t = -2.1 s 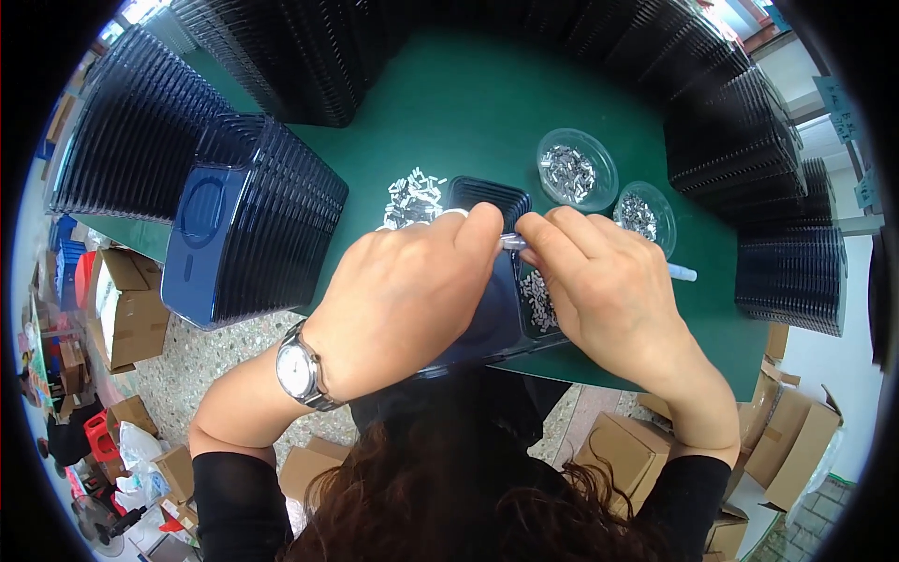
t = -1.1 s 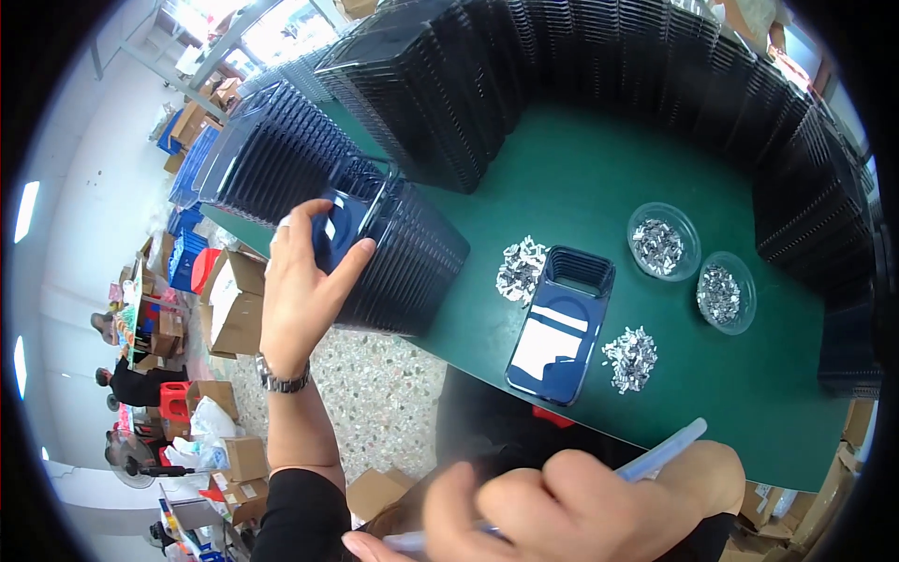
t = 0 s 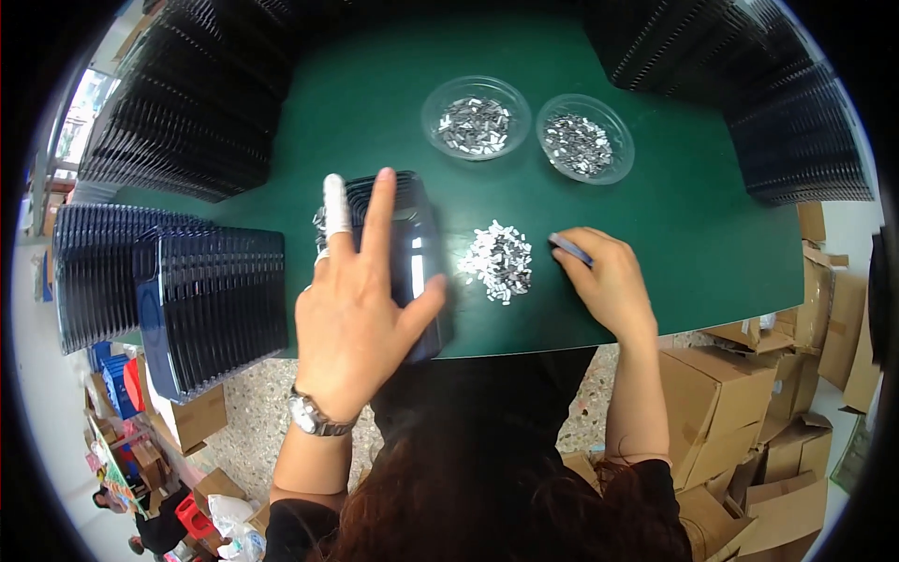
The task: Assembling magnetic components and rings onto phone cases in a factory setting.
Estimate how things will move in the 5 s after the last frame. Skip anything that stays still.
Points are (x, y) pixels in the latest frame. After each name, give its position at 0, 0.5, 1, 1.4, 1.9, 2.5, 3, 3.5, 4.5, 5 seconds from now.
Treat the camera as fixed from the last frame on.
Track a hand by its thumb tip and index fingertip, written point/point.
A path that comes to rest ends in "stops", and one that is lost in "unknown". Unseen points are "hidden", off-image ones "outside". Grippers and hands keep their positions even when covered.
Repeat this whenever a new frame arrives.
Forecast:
translucent pen-shaped tool: (579, 253) (569, 246) (570, 220) (551, 230) (588, 213) (523, 219) (451, 243) (435, 256) (382, 148) (379, 165)
blue phone case with clear rim: (400, 267) (268, 312) (338, 315) (352, 319) (372, 323) (390, 335) (386, 345) (379, 354) (370, 393) (346, 367)
left hand: (429, 282)/(376, 172) (209, 310)/(246, 243) (291, 308)/(287, 279) (310, 301)/(310, 273) (342, 292)/(348, 265) (370, 296)/(382, 275) (378, 291)/(387, 283) (375, 296)/(379, 306) (350, 352)/(356, 346) (325, 328)/(326, 324)
right hand: (561, 252)/(559, 239) (533, 238)/(530, 233) (551, 221)/(550, 213) (533, 225)/(534, 221) (543, 210)/(553, 212) (469, 259)/(460, 240) (427, 261)/(418, 252) (413, 279)/(409, 263) (374, 165)/(367, 157) (381, 179)/(382, 169)

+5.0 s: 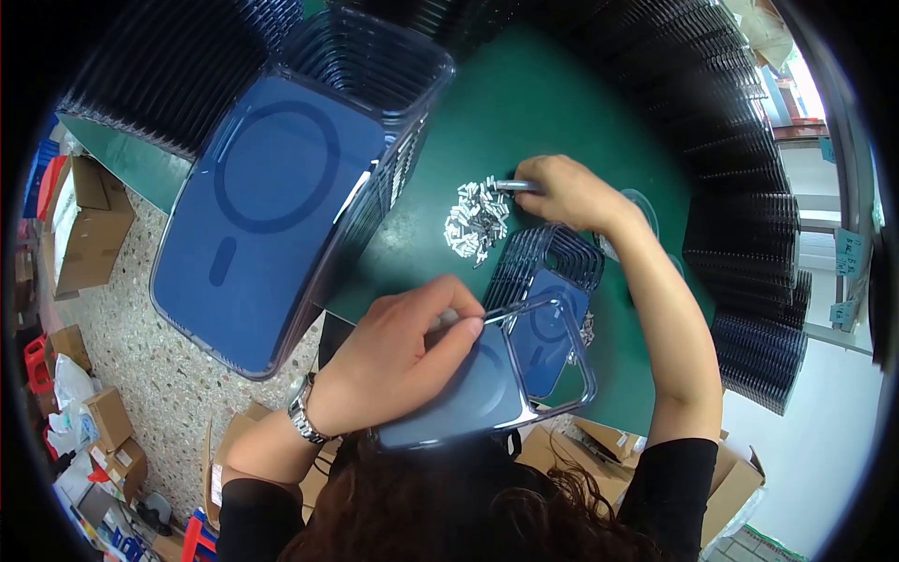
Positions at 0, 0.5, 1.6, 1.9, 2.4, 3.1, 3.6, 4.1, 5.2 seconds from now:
translucent pen-shaped tool: (531, 187) (600, 309) (637, 343) (619, 350) (629, 353) (645, 351) (635, 353) (636, 353) (640, 331)
blue phone case with clear rim: (478, 379) (513, 373) (530, 382) (537, 385) (556, 392) (592, 400) (584, 404) (572, 396) (464, 117)
left hand: (473, 330)/(465, 323) (505, 318)/(504, 312) (522, 327)/(522, 316) (543, 333)/(537, 322) (548, 335)/(556, 324) (579, 340)/(588, 327) (578, 347)/(588, 327) (567, 333)/(581, 327) (436, 224)/(439, 23)
right hand: (526, 199)/(526, 190) (563, 323)/(567, 315) (576, 347)/(586, 307) (579, 351)/(583, 311) (588, 361)/(595, 323) (610, 358)/(623, 354) (605, 355)/(614, 355) (595, 368)/(605, 351) (636, 334)/(649, 321)

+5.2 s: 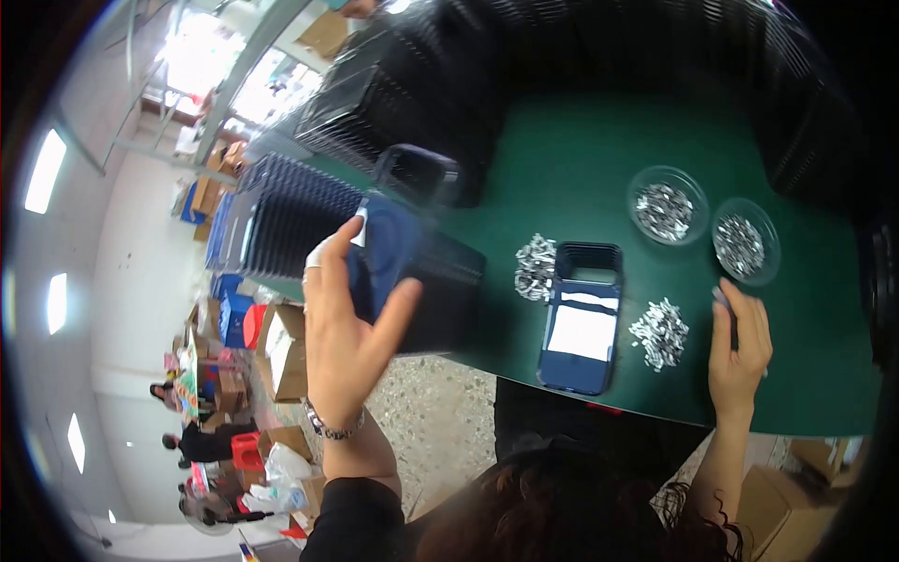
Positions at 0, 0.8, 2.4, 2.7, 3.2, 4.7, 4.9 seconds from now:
translucent pen-shaped tool: (722, 299) (712, 347) (701, 348) (641, 349) (641, 335) (584, 213) (580, 216)
blue phone case with clear rim: (391, 239) (354, 286) stops
blue phone case with clear rim: (580, 319) (569, 315) (567, 379) (570, 391) (567, 391) (539, 395) (532, 390)
left hand: (407, 284)/(352, 222) (573, 328)/(550, 238) (552, 348)/(565, 318) (579, 348)/(574, 347) (579, 343)/(565, 348) (521, 360)/(519, 353) (515, 358)/(511, 352)
right hand: (720, 304)/(725, 282) (691, 328)/(698, 312) (653, 360)/(657, 344) (629, 350)/(626, 336) (616, 341)/(607, 329) (563, 232)/(564, 223) (569, 232)/(571, 225)

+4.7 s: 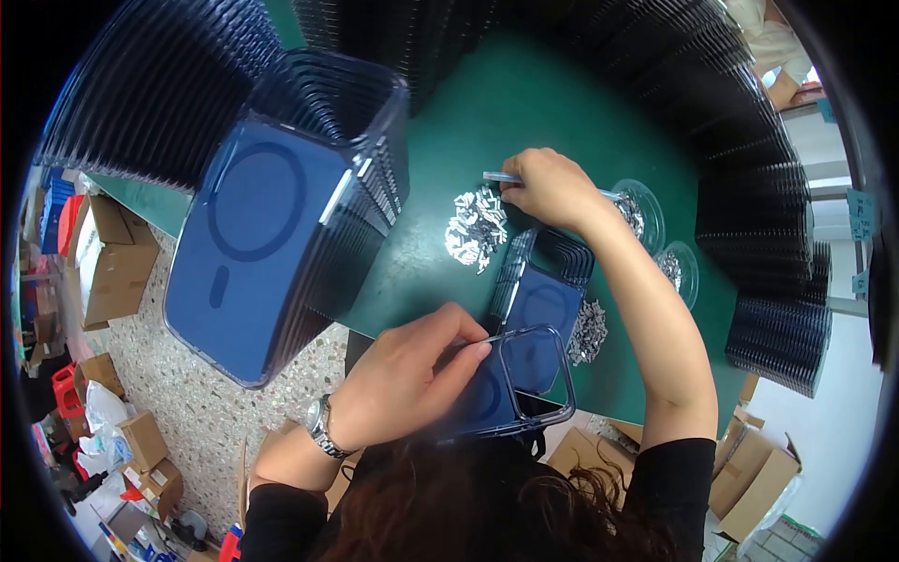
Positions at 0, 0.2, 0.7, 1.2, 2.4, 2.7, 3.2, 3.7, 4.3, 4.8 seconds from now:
translucent pen-shaped tool: (541, 184) (530, 183) (514, 171) (604, 268) (631, 325) (665, 339) (677, 307) (636, 329) (630, 345) (613, 356)
blue phone case with clear rim: (478, 388) (468, 381) (473, 372) (496, 361) (522, 360) (579, 347) (510, 212) (228, 185) (242, 195) (229, 196)
left hand: (478, 352)/(470, 341) (470, 348)/(459, 337) (470, 341)/(460, 327) (498, 316)/(493, 307) (531, 317)/(518, 315) (557, 361)/(571, 326) (489, 352)/(477, 158) (270, 259)/(182, 165) (273, 291)/(176, 179) (558, 340)/(588, 250)
right hand: (510, 192)/(508, 182) (513, 194)/(512, 186) (513, 189)/(518, 182) (570, 283)/(572, 275) (565, 326)/(569, 304) (600, 331)/(623, 306) (665, 307)/(683, 292) (637, 332)/(638, 322) (627, 349)/(633, 340) (606, 339)/(608, 328)

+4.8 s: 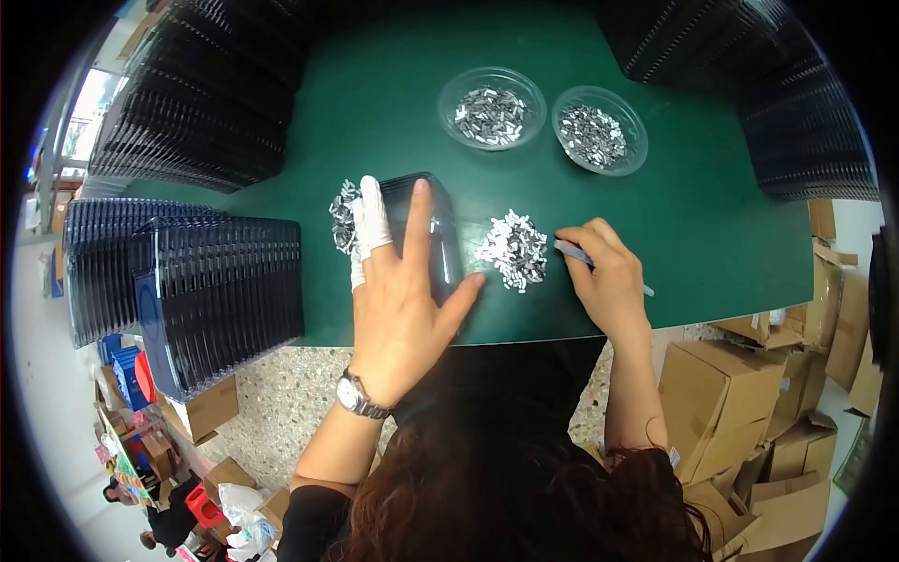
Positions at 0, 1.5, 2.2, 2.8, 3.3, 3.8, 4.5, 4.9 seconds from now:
translucent pen-shaped tool: (590, 261) (583, 268) (589, 264) (501, 269) (486, 255) (512, 246) (507, 240) (466, 230)
blue phone case with clear rim: (421, 260) (384, 307) (403, 313) (419, 338) (424, 341) (411, 342) (411, 331) (399, 327)
left hand: (468, 279)/(410, 182) (335, 283)/(335, 253) (356, 288)/(352, 273) (401, 291)/(403, 286) (410, 289)/(409, 288) (399, 291)/(396, 296) (390, 289)/(387, 286) (378, 289)/(369, 287)
right hand: (570, 247)/(565, 232) (562, 264)/(562, 259) (575, 258)/(574, 253) (466, 286)/(447, 274) (471, 271)/(446, 258) (459, 283)/(438, 243) (453, 272)/(437, 247) (431, 267)/(402, 244)

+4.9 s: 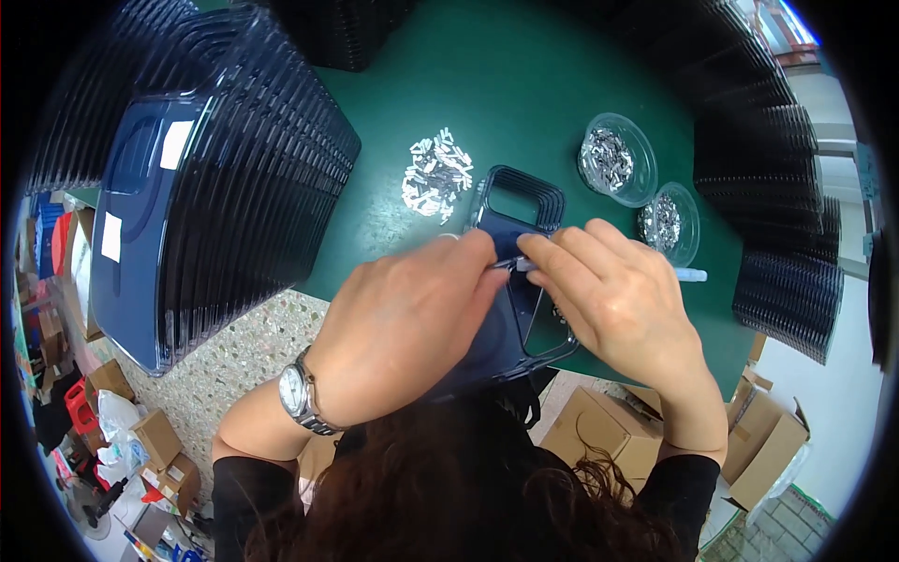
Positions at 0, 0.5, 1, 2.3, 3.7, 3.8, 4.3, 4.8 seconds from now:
translucent pen-shaped tool: (611, 270) (607, 293) (499, 136) (575, 256) (632, 289) (622, 284) (693, 313) (637, 223)
blue phone case with clear rim: (485, 326) (487, 326) (424, 360) (479, 323) (519, 314) (516, 313) (584, 309) (148, 142)
left hand: (480, 277)/(467, 269) (488, 296)/(470, 287) (409, 309)/(405, 297) (477, 264)/(476, 254) (527, 264)/(504, 261) (522, 262)/(502, 261) (517, 353)/(501, 268) (176, 218)/(81, 133)
right hand: (545, 279)/(537, 246) (543, 302)/(525, 245) (491, 150)/(495, 140) (539, 266)/(540, 258) (554, 278)/(575, 270) (549, 272)/(568, 262) (606, 296)/(668, 265) (633, 223)/(650, 201)

